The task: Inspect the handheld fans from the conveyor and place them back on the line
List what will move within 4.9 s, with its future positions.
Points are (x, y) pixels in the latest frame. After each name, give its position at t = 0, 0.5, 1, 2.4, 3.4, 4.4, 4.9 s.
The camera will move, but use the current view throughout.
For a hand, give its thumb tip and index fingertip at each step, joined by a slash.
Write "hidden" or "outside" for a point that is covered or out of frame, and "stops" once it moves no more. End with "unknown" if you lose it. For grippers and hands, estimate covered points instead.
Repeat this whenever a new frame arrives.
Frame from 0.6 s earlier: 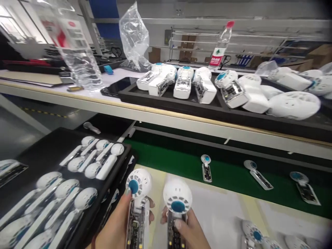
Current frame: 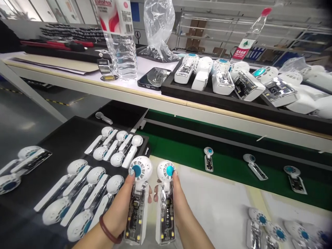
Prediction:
white handheld fan: (138, 199) (94, 194) (38, 192) (31, 173) stops
white handheld fan: (166, 201) (119, 193) (40, 186) outside (35, 166) (37, 179) hidden
white handheld fan: (209, 159) (209, 159) (209, 159) (209, 159) (209, 159) (194, 153) (181, 148)
white handheld fan: (255, 167) (255, 167) (255, 167) (255, 167) (255, 167) (255, 167) (190, 147)
left hand: (136, 172)/(151, 174) (98, 179)/(113, 172) (48, 177)/(76, 170) (20, 184)/(24, 181) (13, 188)/(38, 181) (61, 160)/(65, 160) unknown
right hand: (175, 169)/(158, 182) (149, 162)/(128, 172) (104, 155)/(80, 167) outside (73, 142)/(84, 137) unknown

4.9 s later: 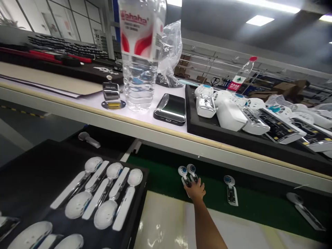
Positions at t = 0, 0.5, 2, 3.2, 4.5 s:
white handheld fan: (185, 179) (184, 196) hidden outside hidden
white handheld fan: (193, 176) (210, 194) hidden outside hidden
white handheld fan: (231, 190) (231, 190) (231, 190) (231, 190) (170, 170)
right hand: (185, 186)/(190, 184) (183, 207)/(183, 197) outside (44, 190)/(51, 178) (163, 175)/(164, 176)

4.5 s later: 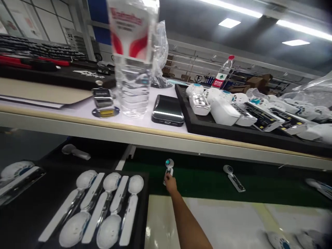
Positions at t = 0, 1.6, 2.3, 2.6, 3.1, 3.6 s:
white handheld fan: (169, 172) outside outside outside outside outside
white handheld fan: (234, 178) (251, 234) hidden hidden hidden outside
right hand: (163, 178)/(164, 179) (240, 206)/(223, 211) unknown

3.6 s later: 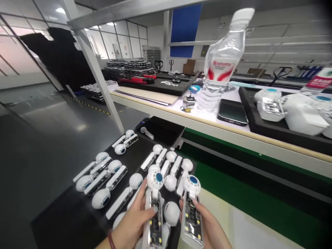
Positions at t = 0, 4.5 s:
white handheld fan: (154, 207) (131, 144)
white handheld fan: (191, 210) (135, 149)
left hand: (155, 201)/(146, 177) (124, 204)/(137, 202)
right hand: (191, 196)/(185, 196) (156, 222)/(157, 200)

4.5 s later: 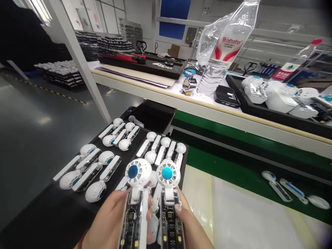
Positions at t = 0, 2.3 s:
white handheld fan: (136, 204) (111, 174)
white handheld fan: (170, 204) (137, 140)
left hand: (134, 190)/(148, 186) (105, 181)/(103, 180)
right hand: (172, 199)/(165, 181) (131, 137)/(147, 134)

